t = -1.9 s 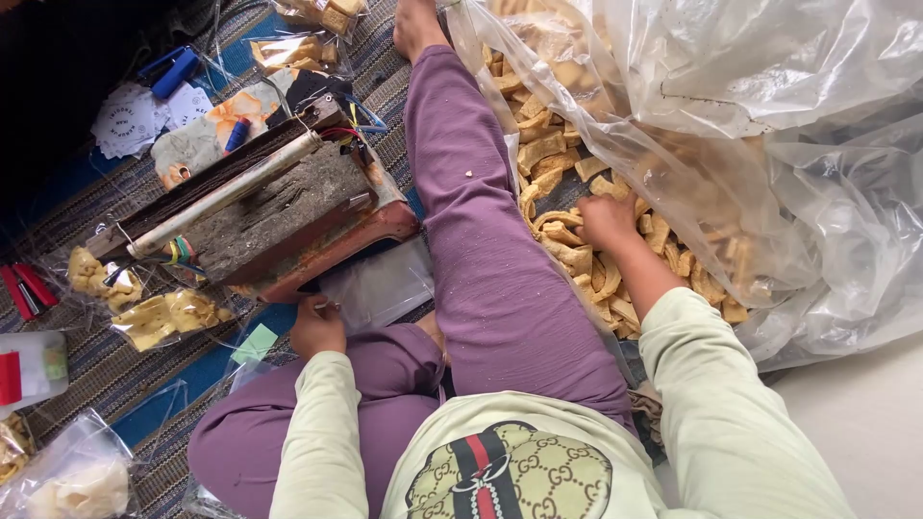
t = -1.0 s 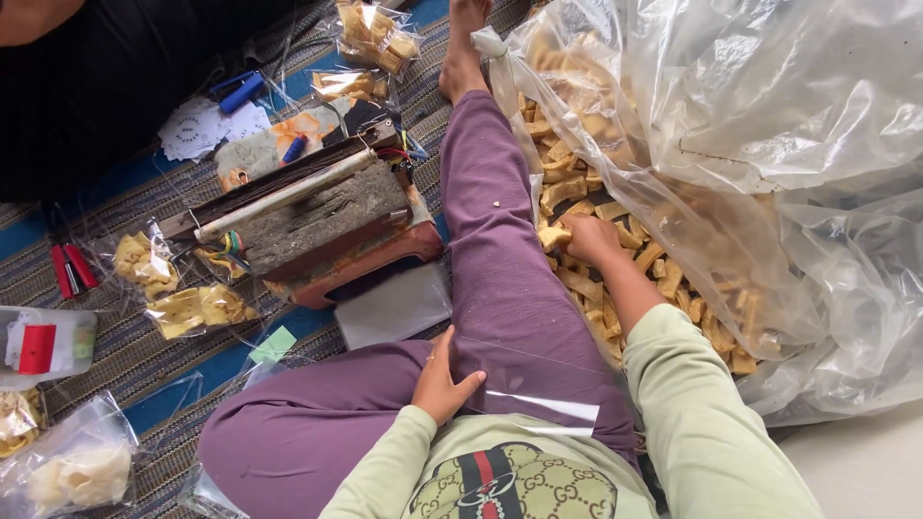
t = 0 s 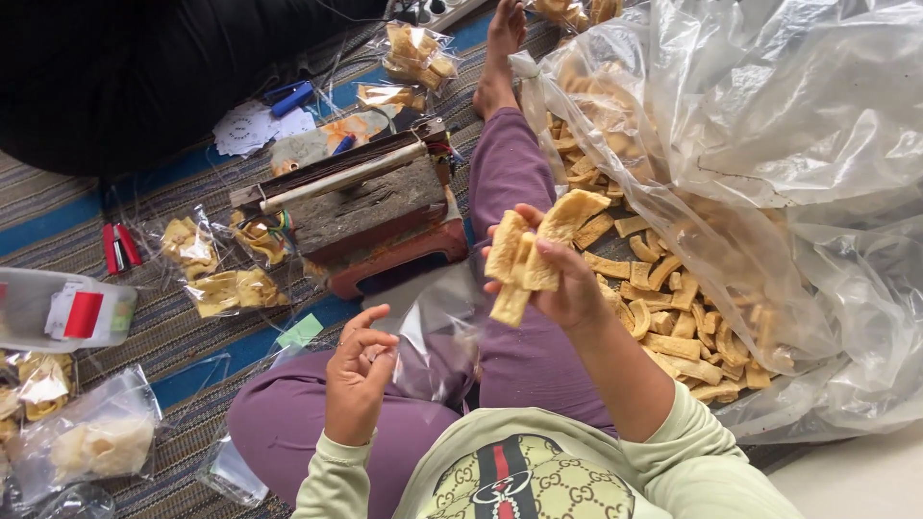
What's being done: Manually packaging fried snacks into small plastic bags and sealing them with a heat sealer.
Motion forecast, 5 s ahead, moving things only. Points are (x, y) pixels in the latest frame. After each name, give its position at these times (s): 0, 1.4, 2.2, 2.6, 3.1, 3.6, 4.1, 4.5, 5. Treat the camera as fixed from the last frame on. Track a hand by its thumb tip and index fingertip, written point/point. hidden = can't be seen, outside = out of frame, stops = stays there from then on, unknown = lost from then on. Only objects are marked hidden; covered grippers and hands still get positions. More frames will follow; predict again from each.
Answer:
small clear plastic bag: (433, 343) (431, 345) (486, 352) (493, 379) (504, 373) (471, 349) (456, 349) (455, 349) (436, 336)
handful of fried snack strips: (539, 248) (437, 316) (487, 314) (494, 366) (500, 390) (476, 370) (463, 371) (462, 373) (443, 361)
left hand: (396, 357)/(397, 347) (430, 340)/(430, 288) (492, 357)/(486, 315) (503, 388)/(495, 360) (509, 392)/(519, 355) (477, 370)/(484, 334) (462, 368)/(470, 333) (461, 369)/(469, 336) (431, 356)/(447, 323)
right hand: (540, 246)/(521, 205) (442, 376)/(427, 343) (510, 269)/(504, 247) (509, 340)/(502, 321) (574, 264)/(571, 258) (638, 267)/(642, 254) (628, 266)/(623, 261) (640, 279)/(628, 267) (758, 136)/(777, 113)

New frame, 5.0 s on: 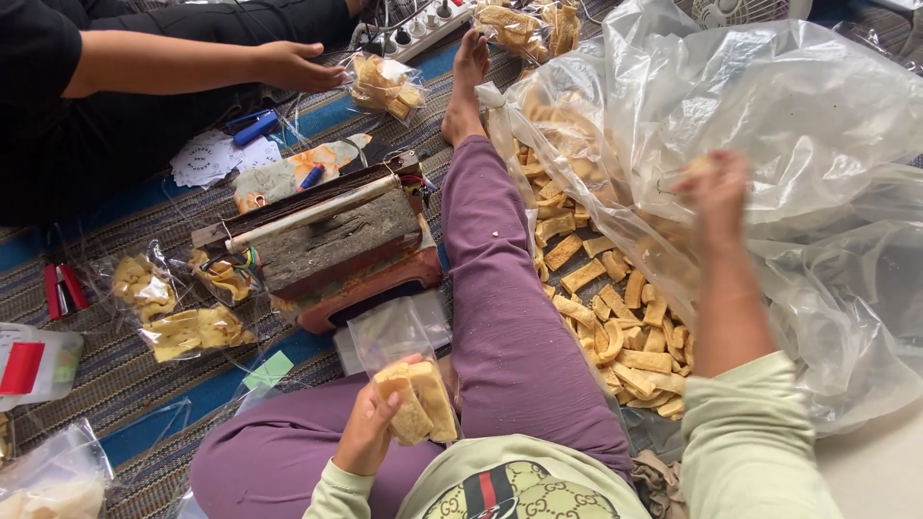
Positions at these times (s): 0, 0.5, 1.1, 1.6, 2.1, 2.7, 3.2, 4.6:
small clear plastic bag: (407, 375) (455, 405) (446, 457) (445, 448) (407, 419) (391, 382) (379, 361) (369, 284)
handful of fried snack strips: (415, 401) (451, 422) (447, 463) (446, 458) (410, 429) (392, 391) (379, 361) (372, 292)
small fried snack piece: (698, 169) (468, 355) hidden hidden hidden hidden hidden hidden
left hand: (403, 397)/(418, 360) (454, 419)/(458, 381) (457, 460)/(468, 438) (459, 443)/(471, 395) (418, 421)/(404, 367) (367, 373)/(363, 360) (327, 356)/(324, 349) (299, 247)/(299, 249)
right hand: (701, 169)/(715, 148) (484, 365)/(479, 349) (473, 426)/(452, 419) (471, 416)/(463, 417) (444, 391)/(424, 349) (444, 337)/(444, 328) (437, 331)/(438, 325) (370, 216)/(373, 219)

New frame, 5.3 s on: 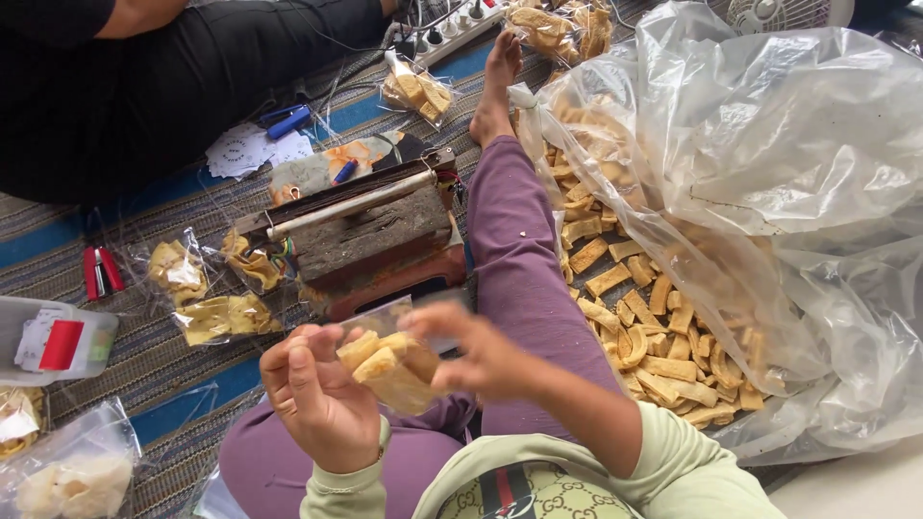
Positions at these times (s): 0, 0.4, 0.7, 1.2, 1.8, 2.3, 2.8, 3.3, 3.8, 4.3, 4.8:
small clear plastic bag: (389, 368) (387, 395) (368, 46) (350, 89) stops
handful of fried snack strips: (392, 369) (397, 397) (368, 46) (350, 89) stops
small clear plastic bag: hidden hidden hidden hidden hidden hidden (411, 327) (426, 321) (533, 369) (544, 409) (444, 364)
handful of fried snack strips: hidden hidden hidden hidden hidden hidden hidden hidden hidden (648, 310) (671, 293)
large clear sack of snacks: (728, 245) (728, 245) (728, 245) (728, 245) (728, 245) (728, 245) (755, 261) (745, 249) stops
brown cloth rag: hidden hidden hidden (721, 497) (678, 479) stops
left hand: (299, 356)/(293, 347) (323, 425)/(325, 365) (294, 420)/(236, 406) (417, 353)/(402, 335) (411, 347)/(392, 323) (408, 336)/(388, 339) (380, 336)/(380, 320) (407, 331)/(395, 313) (533, 416)/(534, 402) (499, 396)/(479, 358) (389, 369)/(392, 344)
right hand: (426, 391)/(407, 323) (420, 410)/(385, 376) (515, 253)/(486, 195) (655, 515)/(646, 489) (643, 420)/(654, 426) (565, 314)/(567, 303) (632, 282)/(625, 277) (652, 374)/(685, 329) (625, 337)/(670, 294) (639, 325)/(662, 300) (664, 318)/(694, 285)

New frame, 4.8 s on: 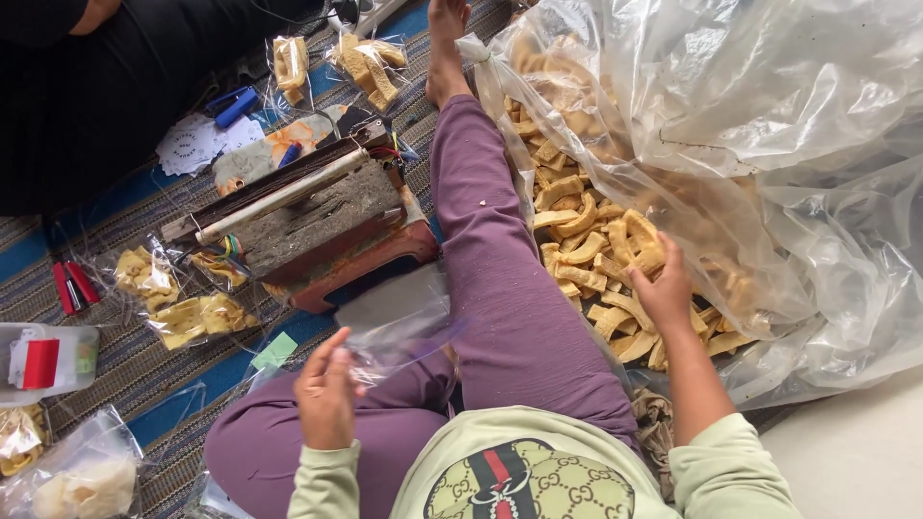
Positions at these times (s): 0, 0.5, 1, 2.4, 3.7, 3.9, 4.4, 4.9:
small clear plastic bag: (401, 343) (328, 382) (398, 332) (412, 378) (412, 369) (415, 377) (429, 390) (434, 385)
handful of fried snack strips: (637, 242) (643, 223) (464, 307) (394, 353) (406, 346) (411, 366) (433, 403) (438, 400)
left hand: (343, 355)/(345, 330) (298, 384)/(307, 373) (407, 354)/(408, 320) (391, 371)/(380, 334) (400, 361)/(392, 320) (409, 375)/(406, 325) (434, 392)/(423, 333) (429, 388)/(425, 340)
right hand: (633, 269)/(661, 231) (653, 237)/(675, 204) (506, 335)/(477, 282) (449, 370)/(410, 354) (417, 377)/(403, 345) (429, 373)/(423, 362) (542, 315)/(534, 302) outside

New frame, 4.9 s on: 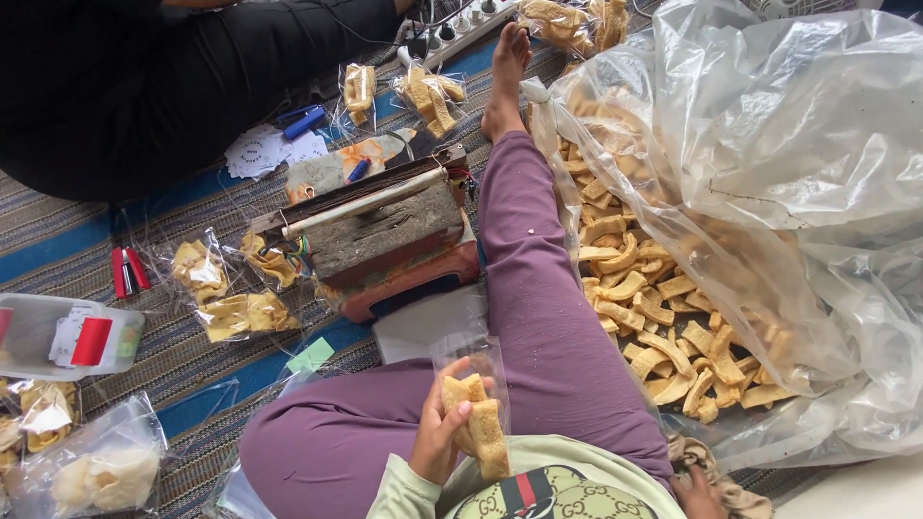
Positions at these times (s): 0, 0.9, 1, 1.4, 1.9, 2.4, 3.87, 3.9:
small clear plastic bag: (473, 407) (456, 357) (459, 349) (459, 344) (443, 349) (433, 348) (415, 318) (419, 327)
handful of fried snack strips: (476, 422) (462, 364) (465, 359) (459, 353) (440, 349) (433, 348) (417, 320) (419, 329)
brown cloth rag: (714, 479) (694, 494) stops
left hand: (470, 408)/(466, 361) (433, 343)/(443, 322) (437, 336)/(446, 313) (425, 354)/(436, 297) (401, 361)/(404, 366) (392, 356)/(394, 344) (394, 290)/(395, 289) (398, 296)/(399, 296)
right hand: (516, 37)/(522, 34) (511, 54)/(508, 44) (505, 120)/(497, 106) (490, 301)/(487, 305) (484, 345)/(489, 347) (476, 345)/(472, 344) (403, 282)/(398, 258) (405, 290)/(400, 273)

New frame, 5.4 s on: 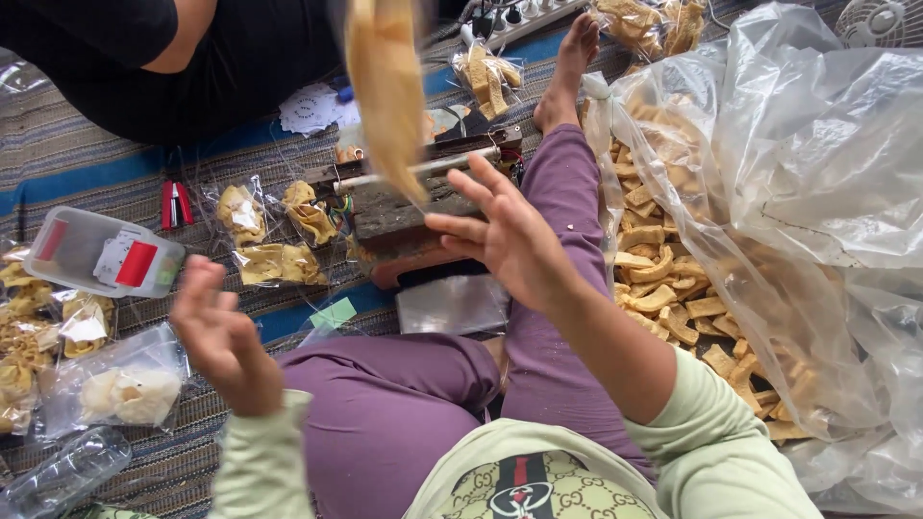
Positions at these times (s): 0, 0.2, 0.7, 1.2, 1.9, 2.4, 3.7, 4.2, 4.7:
small clear plastic bag: (387, 94) (340, 6) (397, 79) stops
handful of fried snack strips: (387, 94) (340, 4) (397, 79) stops
small clear plastic bag: hidden hidden hidden hidden (461, 308) (458, 306) (556, 379) (565, 408) (430, 348)
brown cloth rag: hidden hidden hidden hidden (713, 493) (713, 493) (713, 493) (716, 489) outside
left hand: (234, 310)/(208, 270) (181, 238)/(144, 223) (61, 223)/(51, 218) unknown
right hand: (471, 211)/(458, 170) (314, 397)/(282, 376) (577, 30)/(580, 27) (636, 99)/(638, 78) (647, 243)/(642, 214) (702, 371)/(737, 348) (698, 406)/(734, 377) (599, 25)/(597, 26) (639, 318)/(630, 325)

